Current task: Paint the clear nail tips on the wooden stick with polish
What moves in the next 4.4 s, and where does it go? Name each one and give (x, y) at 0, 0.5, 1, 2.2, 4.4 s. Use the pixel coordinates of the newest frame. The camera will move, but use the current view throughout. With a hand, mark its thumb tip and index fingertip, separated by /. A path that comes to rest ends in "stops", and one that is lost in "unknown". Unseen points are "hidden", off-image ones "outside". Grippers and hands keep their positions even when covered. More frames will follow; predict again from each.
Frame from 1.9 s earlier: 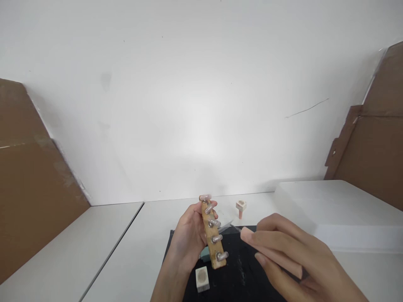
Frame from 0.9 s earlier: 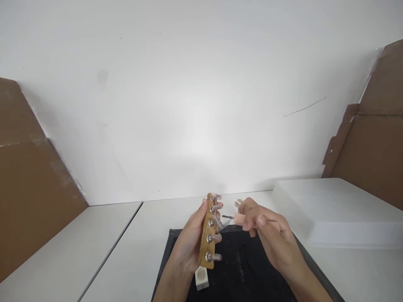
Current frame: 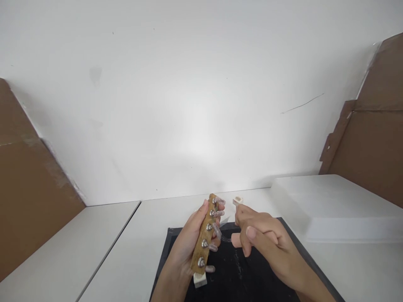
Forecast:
wooden stick with clear nail tips: (206, 232) (208, 229) (210, 223) (210, 222) outside
pink polish brush cap: (252, 240) (245, 238) (251, 234) (251, 233) (311, 231)
left hand: (209, 199)/(223, 206) (208, 199)/(220, 202) (204, 198)/(218, 196) (201, 201)/(216, 196) unknown
right hand: (245, 225)/(258, 266) (234, 233)/(243, 259) (239, 227)/(246, 253) (240, 228)/(241, 246) (298, 224)/(289, 233)

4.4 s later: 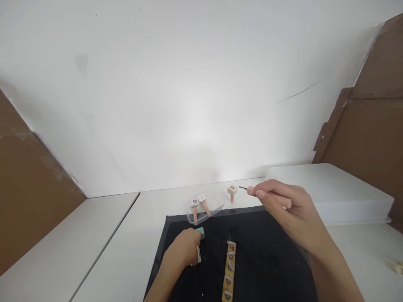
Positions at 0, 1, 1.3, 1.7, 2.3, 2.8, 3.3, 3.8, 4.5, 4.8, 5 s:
pink polish brush cap: (268, 196) (205, 227) (198, 232) (196, 237) (194, 237) (188, 235) (188, 233) (196, 228) (199, 229) (189, 233) (180, 236)
white square polish bottle: hidden (157, 208) (158, 211) (158, 212) (160, 212) (157, 214) (149, 218) (143, 210) (144, 215) (144, 218) (146, 219)
right hand: (256, 191)/(250, 200) (199, 227)/(194, 226) (198, 234)/(191, 235) (197, 239)/(189, 242) (195, 237)/(185, 243) (188, 233)/(177, 243) (188, 235)/(178, 242) (196, 230)/(186, 228) (196, 229)/(190, 226) (185, 237)/(182, 232) (180, 239)/(173, 238)

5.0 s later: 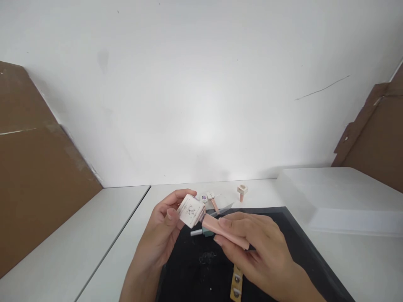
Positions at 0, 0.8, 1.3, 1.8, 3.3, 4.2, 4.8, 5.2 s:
wooden stick with clear nail tips: (237, 274) (237, 274) (237, 274) (237, 274) (237, 274) (239, 255) (246, 233) (255, 244)
pink polish brush cap: (224, 232) (227, 227) (243, 207) (245, 207) (248, 207) (249, 207) (254, 189) (245, 192)
white square polish bottle: (191, 211) (194, 215) (188, 206) (206, 246) hidden (211, 250) stops
left hand: (175, 204)/(196, 194) (181, 212)/(197, 196) (188, 204)/(190, 194) (207, 252)/(212, 238) (216, 273)/(221, 253) (233, 277)/(234, 254) (241, 243)/(240, 228) (249, 246)/(246, 236)
right hand: (222, 235)/(218, 233) (223, 229)/(229, 233) (244, 201)/(240, 210) (246, 199)/(245, 215) (247, 203)/(241, 206) (248, 202)/(245, 207) (251, 188)/(249, 188) (244, 190)/(241, 192)

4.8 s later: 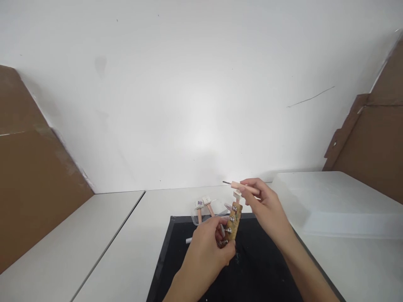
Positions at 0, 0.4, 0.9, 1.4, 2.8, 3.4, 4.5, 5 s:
wooden stick with clear nail tips: (233, 228) (239, 236) (244, 238) (238, 235) (221, 213) (221, 212) (228, 207) (220, 209)
pink polish brush cap: (244, 188) (235, 191) (239, 189) (242, 189) (257, 211) (260, 210) (259, 212) (262, 211)
left hand: (231, 242)/(231, 228) (239, 244)/(237, 234) (238, 234)/(240, 232) (232, 219)/(248, 228) (216, 219)/(222, 209) (215, 219)/(221, 210) (222, 216)/(226, 209) (217, 220)/(221, 211)
right hand: (241, 186)/(239, 188) (234, 189)/(232, 192) (238, 185)/(237, 190) (242, 186)/(239, 188) (250, 208)/(252, 211) (254, 206)/(256, 212) (251, 212)/(254, 215) (255, 208)/(255, 214)

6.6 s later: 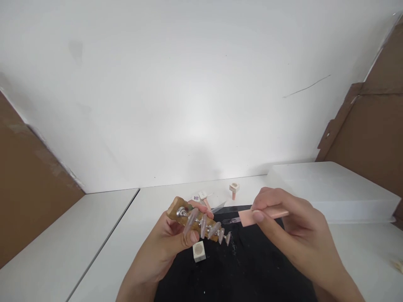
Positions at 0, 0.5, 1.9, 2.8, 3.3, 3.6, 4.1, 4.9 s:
wooden stick with clear nail tips: (195, 220) (198, 222) (204, 231) (207, 231) (208, 229) (208, 228) (207, 227) (208, 224)
pink polish brush cap: (261, 215) (258, 217) (255, 216) (256, 219) (256, 223) (257, 225) (259, 227) (260, 229)
left hand: (202, 229)/(205, 212) (205, 233)/(209, 214) (200, 227)/(210, 214) (202, 224)/(211, 214) (204, 222)/(212, 212) (204, 221)/(211, 212) stops
right hand: (251, 212)/(254, 221) (249, 212)/(254, 225) (246, 217)/(247, 219) (248, 221)/(249, 226) (252, 227)/(249, 230) (249, 227)/(246, 229) (251, 228)/(246, 234) (256, 226)/(247, 243)

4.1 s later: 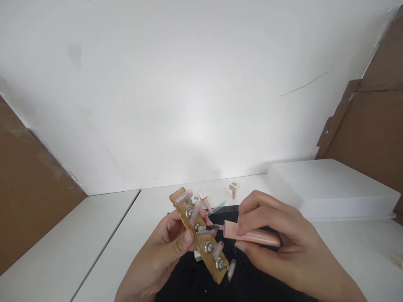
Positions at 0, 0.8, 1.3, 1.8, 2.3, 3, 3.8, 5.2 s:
wooden stick with clear nail tips: (198, 234) (199, 231) (196, 231) (199, 232) (200, 231) (200, 229) (179, 243) (169, 247)
pink polish brush cap: (250, 235) (252, 236) (254, 234) (251, 236) (250, 234) (249, 232) (269, 234) (248, 243)
left hand: (195, 228)/(205, 218) (196, 225)/(205, 216) (193, 227)/(204, 216) (195, 228)/(204, 215) (198, 225)/(206, 215) (197, 223)/(206, 212) (185, 257)/(192, 233) (184, 258)/(183, 231)
right hand: (243, 235)/(236, 243) (248, 232)/(237, 252) (245, 229)/(237, 244) (249, 233)/(235, 252) (249, 231)/(236, 259) (251, 228)/(248, 277) (259, 236)/(255, 241) (254, 243)/(243, 262)

